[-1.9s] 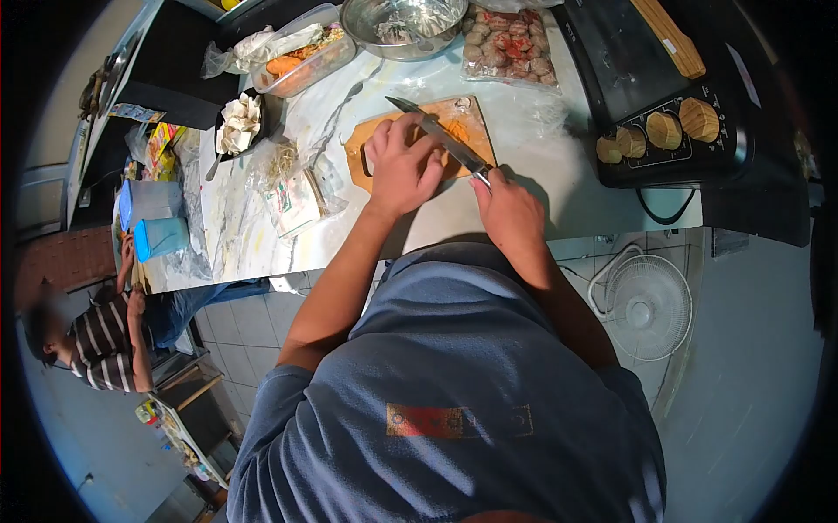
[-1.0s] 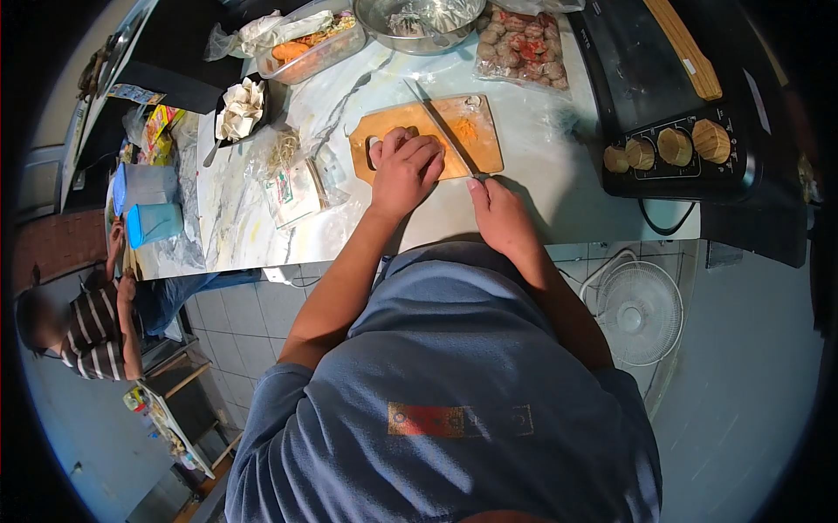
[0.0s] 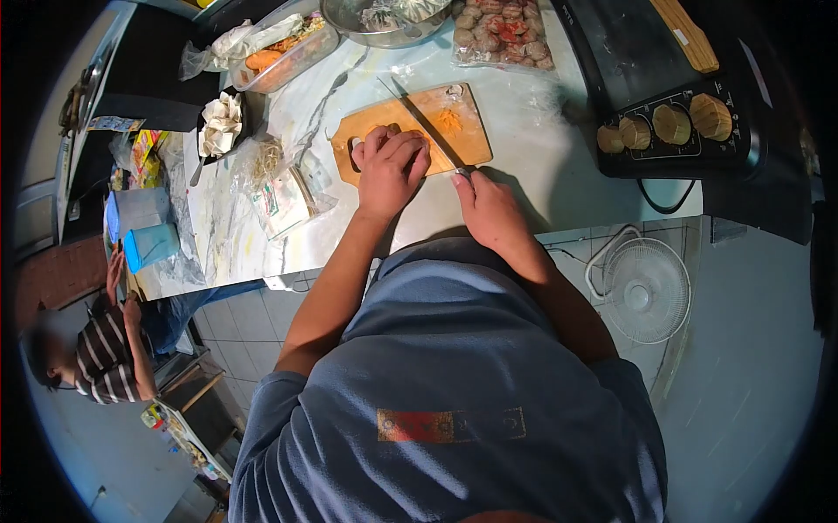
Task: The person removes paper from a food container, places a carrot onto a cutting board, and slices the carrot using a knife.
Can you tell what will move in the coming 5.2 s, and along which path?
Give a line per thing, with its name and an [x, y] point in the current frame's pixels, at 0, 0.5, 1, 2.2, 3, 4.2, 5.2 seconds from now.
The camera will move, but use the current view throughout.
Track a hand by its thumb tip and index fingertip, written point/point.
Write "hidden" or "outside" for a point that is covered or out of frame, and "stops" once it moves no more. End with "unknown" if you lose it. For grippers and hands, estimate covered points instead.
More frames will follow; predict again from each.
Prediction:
left hand: [426, 150]/[424, 141] [426, 151]/[424, 142] [426, 151]/[424, 142] [426, 152]/[424, 141] [427, 152]/[424, 141] [435, 141]/[437, 125] [424, 153]/[424, 143]
right hand: [457, 173]/[470, 187] [459, 172]/[472, 186] [460, 170]/[472, 184] [458, 173]/[473, 185] [456, 175]/[470, 186] [470, 171]/[488, 175] [457, 172]/[472, 187]

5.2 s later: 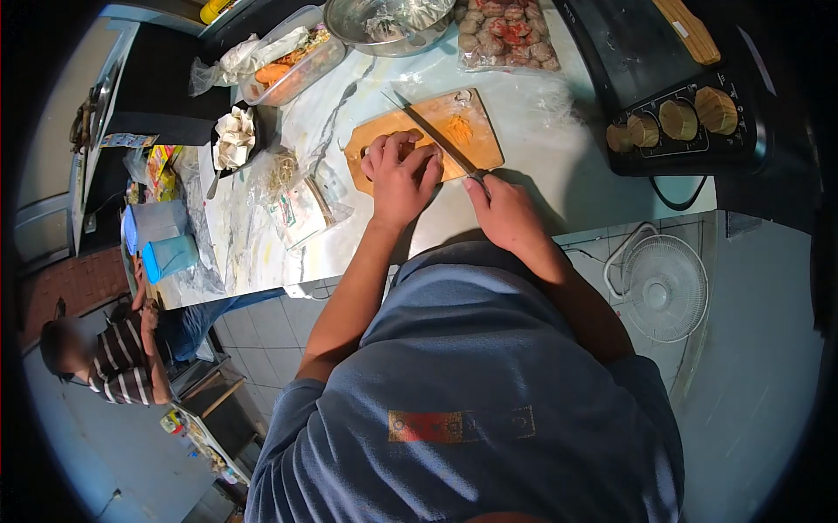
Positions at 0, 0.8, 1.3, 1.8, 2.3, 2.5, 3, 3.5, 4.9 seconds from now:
left hand: [436, 160]/[435, 150] [436, 159]/[434, 151] [430, 153]/[430, 141] [444, 145]/[447, 130] [434, 160]/[429, 148] [434, 159]/[429, 150] [434, 161]/[434, 150] stops
right hand: [469, 178]/[485, 192] [467, 178]/[482, 193] [479, 175]/[497, 182] [482, 176]/[501, 183] [472, 179]/[487, 192] [471, 181]/[486, 195] [476, 176]/[492, 191] [471, 179]/[487, 192] [482, 178]/[497, 185]

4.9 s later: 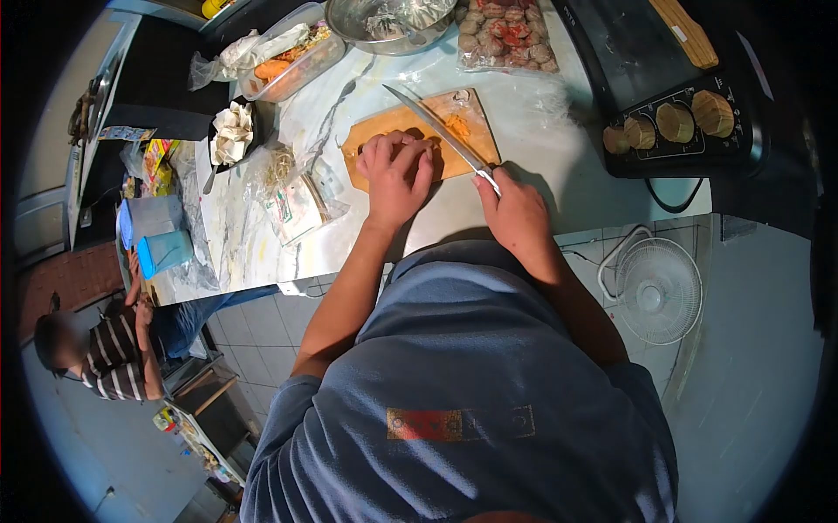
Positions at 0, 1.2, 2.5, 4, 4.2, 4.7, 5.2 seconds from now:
right hand: [479, 177]/[493, 184] [466, 180]/[479, 195] [467, 179]/[481, 194] [466, 179]/[480, 195] [466, 179]/[481, 195] [475, 179]/[487, 194] [480, 178]/[491, 195]

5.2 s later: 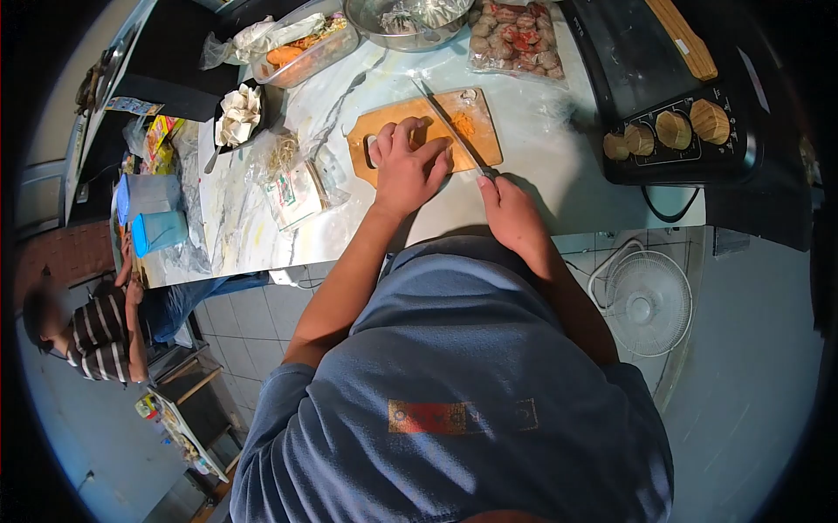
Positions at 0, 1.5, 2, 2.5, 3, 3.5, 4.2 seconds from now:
kitchen knife: [461, 137] [475, 137] [477, 137] [478, 136] [469, 138] stops
right hand: [482, 174]/[492, 192] [498, 176]/[510, 195] [498, 174]/[509, 194] [498, 173]/[509, 193] [494, 175]/[506, 197] stops

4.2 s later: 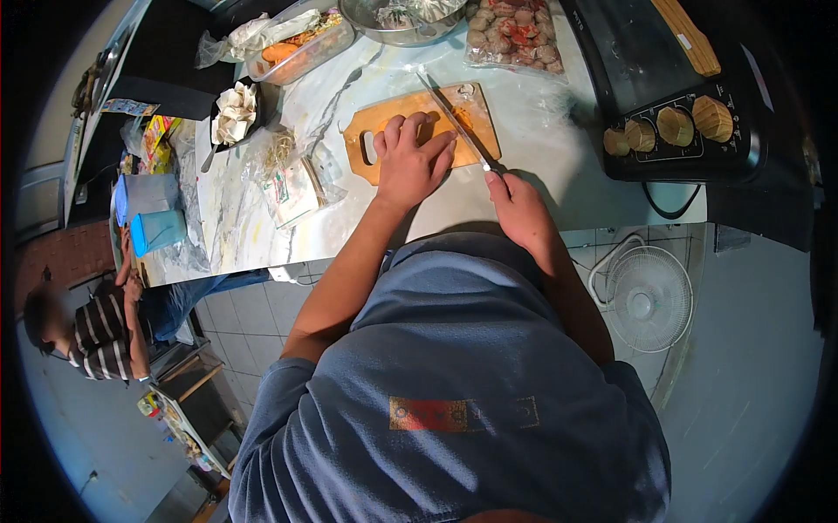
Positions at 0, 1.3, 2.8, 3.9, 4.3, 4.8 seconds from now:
left hand: [450, 148]/[453, 133] [450, 152]/[453, 134] [451, 147]/[450, 130] [435, 138]/[429, 123] stops

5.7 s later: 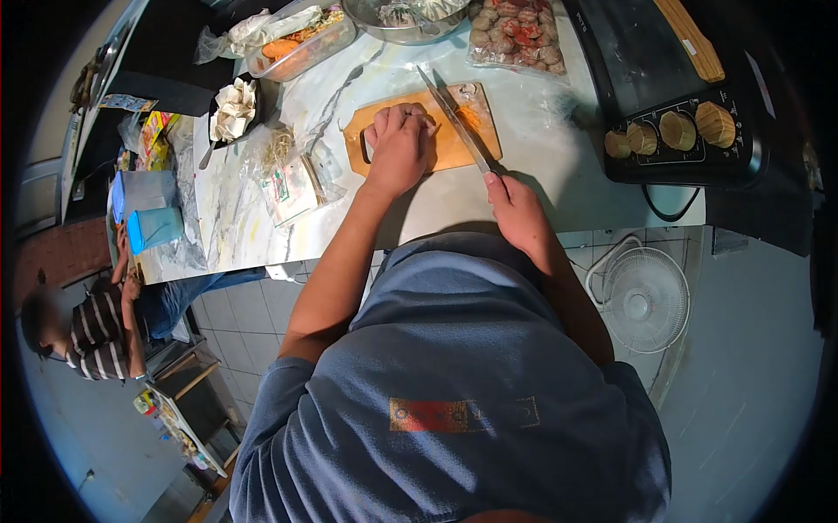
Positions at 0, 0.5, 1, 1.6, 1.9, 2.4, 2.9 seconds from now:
kitchen knife: [463, 132] [455, 141] [466, 127] [489, 125] [482, 130] stops
left hand: [429, 132]/[426, 121] [416, 124]/[412, 111] [426, 123]/[425, 118] [459, 121]/[457, 113] [452, 117]/[448, 114] [455, 129]/[453, 119] [454, 134]/[454, 126]
right hand: [488, 171]/[493, 195] [479, 174]/[487, 201] [489, 166]/[494, 194] [510, 168]/[510, 195] [504, 171]/[505, 196] stops

